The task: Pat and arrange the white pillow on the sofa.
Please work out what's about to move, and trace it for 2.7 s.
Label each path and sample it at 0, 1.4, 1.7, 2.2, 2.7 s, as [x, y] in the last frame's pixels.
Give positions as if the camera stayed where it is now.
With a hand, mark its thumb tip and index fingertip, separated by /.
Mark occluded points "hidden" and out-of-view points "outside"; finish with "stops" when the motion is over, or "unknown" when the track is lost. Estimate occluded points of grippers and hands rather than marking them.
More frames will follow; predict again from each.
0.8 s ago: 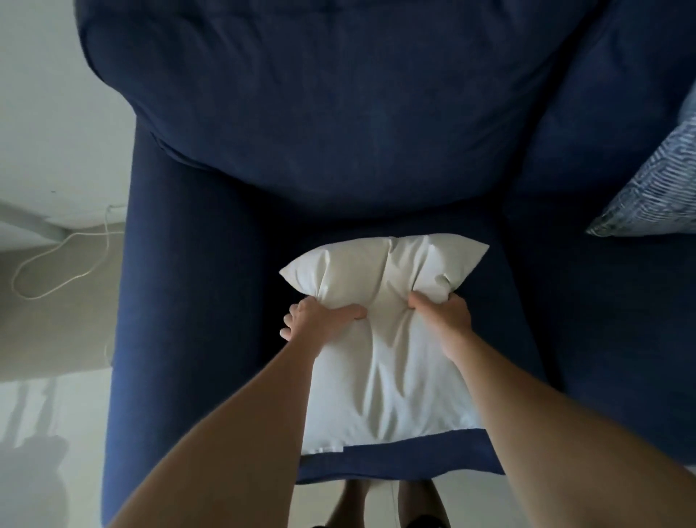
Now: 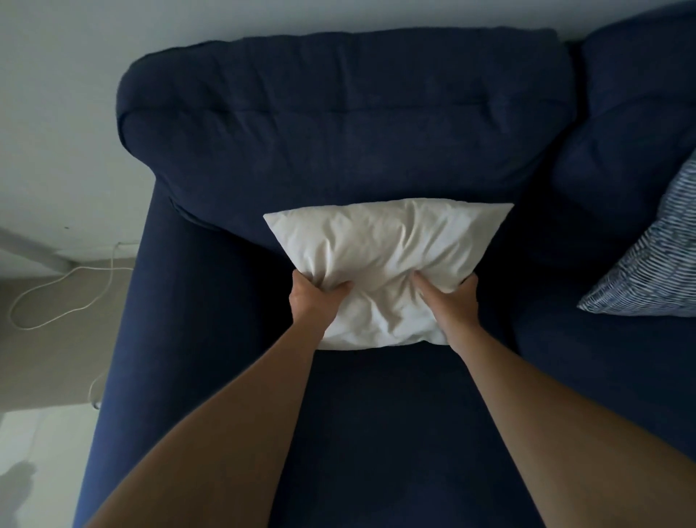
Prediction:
white square pillow: [386, 274] [387, 252] [387, 249] [389, 249] [396, 258]
left hand: [353, 279]/[317, 274] [314, 220]/[310, 186] [374, 248]/[358, 202] [364, 251]/[328, 206] [359, 239]/[324, 200]
right hand: [409, 271]/[448, 268] [443, 204]/[472, 176] [393, 232]/[413, 199] [398, 245]/[432, 188] [420, 247]/[440, 193]

